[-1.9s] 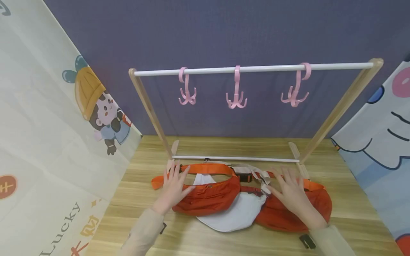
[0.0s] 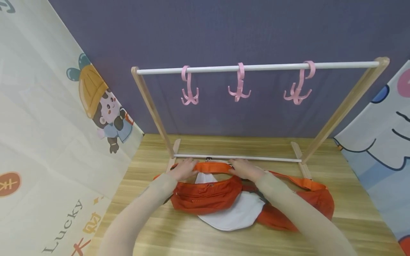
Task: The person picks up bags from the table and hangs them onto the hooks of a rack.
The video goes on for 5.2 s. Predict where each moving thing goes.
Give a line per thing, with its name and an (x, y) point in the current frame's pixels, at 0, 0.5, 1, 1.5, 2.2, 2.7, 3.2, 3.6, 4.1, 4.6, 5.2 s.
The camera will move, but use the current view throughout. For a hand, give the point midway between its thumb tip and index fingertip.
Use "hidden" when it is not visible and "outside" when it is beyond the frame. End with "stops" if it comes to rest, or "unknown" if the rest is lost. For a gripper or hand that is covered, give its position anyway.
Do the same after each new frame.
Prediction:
left hand: (200, 167) (200, 166) (201, 167) (196, 170) (195, 170) (192, 167) (190, 163) (186, 160) (183, 157) (180, 157) (182, 153)

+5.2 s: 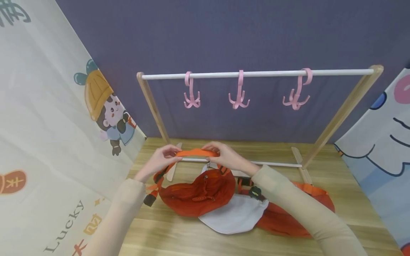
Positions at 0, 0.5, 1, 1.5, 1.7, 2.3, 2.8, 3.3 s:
orange waist bag: (199, 196) (202, 189) (203, 182) (203, 170) (202, 168) (202, 155) (202, 151) (201, 149)
left hand: (182, 155) (183, 149) (183, 138) (183, 125) (182, 119) (181, 102) (181, 96) (180, 97)
right hand: (205, 155) (203, 149) (204, 137) (205, 123) (205, 117) (203, 99) (203, 93) (202, 94)

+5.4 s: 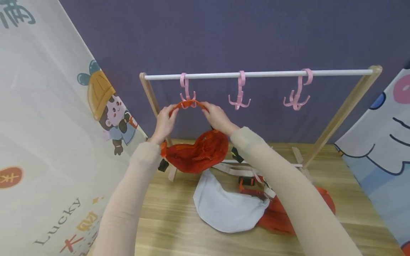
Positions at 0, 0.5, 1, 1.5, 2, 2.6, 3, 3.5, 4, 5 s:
orange waist bag: (198, 155) (198, 154) (198, 153) (199, 152) (203, 146) stops
left hand: (179, 107) (178, 110) (176, 112) (176, 114) (182, 122) (196, 140) (208, 150) (221, 164) (228, 171) (228, 172)
right hand: (201, 106) (203, 109) (206, 111) (210, 116) (218, 123) (233, 137) (240, 147) (249, 157) (253, 164) (255, 174)

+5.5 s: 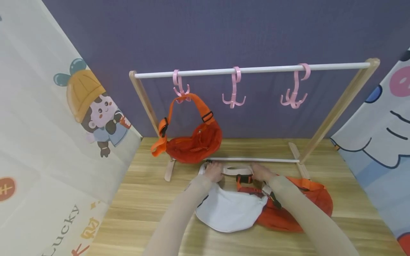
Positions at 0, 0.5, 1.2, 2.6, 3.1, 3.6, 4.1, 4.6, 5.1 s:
white waist bag: (228, 210) (228, 212) (228, 215) (230, 221) (230, 222) (229, 219) (228, 215) (229, 209) (231, 199)
left hand: (224, 172) (222, 173) (219, 173) (219, 173) (223, 169) (225, 169) (222, 167) (221, 161) (220, 150)
right hand: (255, 174) (254, 172) (252, 170) (250, 167) (245, 170) (244, 169) (246, 168) (247, 162) (248, 150)

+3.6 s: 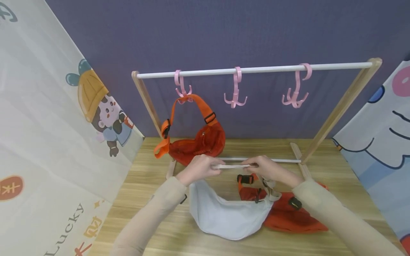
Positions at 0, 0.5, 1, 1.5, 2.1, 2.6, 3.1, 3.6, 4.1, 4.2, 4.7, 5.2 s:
white waist bag: (229, 218) (228, 215) (229, 208) (231, 198) (235, 180) (236, 173) (239, 163) (240, 155) (239, 150) (238, 150) stops
left hand: (225, 168) (223, 167) (221, 161) (220, 150) (222, 138) (222, 128) (222, 112) (222, 103) (222, 100) (221, 100) (220, 101) (219, 105)
right hand: (245, 169) (247, 168) (247, 162) (248, 150) (254, 133) (259, 121) (261, 104) (261, 94) (258, 88) (257, 88) (254, 89) (253, 94)

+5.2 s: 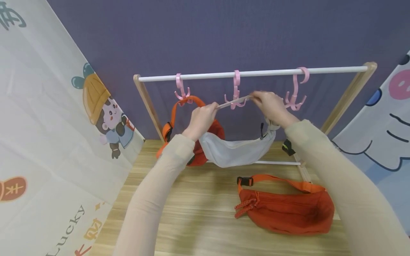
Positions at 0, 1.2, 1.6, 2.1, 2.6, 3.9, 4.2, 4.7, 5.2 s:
left hand: (220, 108) (222, 113) (224, 116) (227, 117) (223, 116) (220, 141) (227, 149) (238, 162) (246, 170)
right hand: (253, 97) (253, 105) (250, 109) (249, 111) (253, 110) (262, 122) (264, 129) (268, 141) (277, 154)

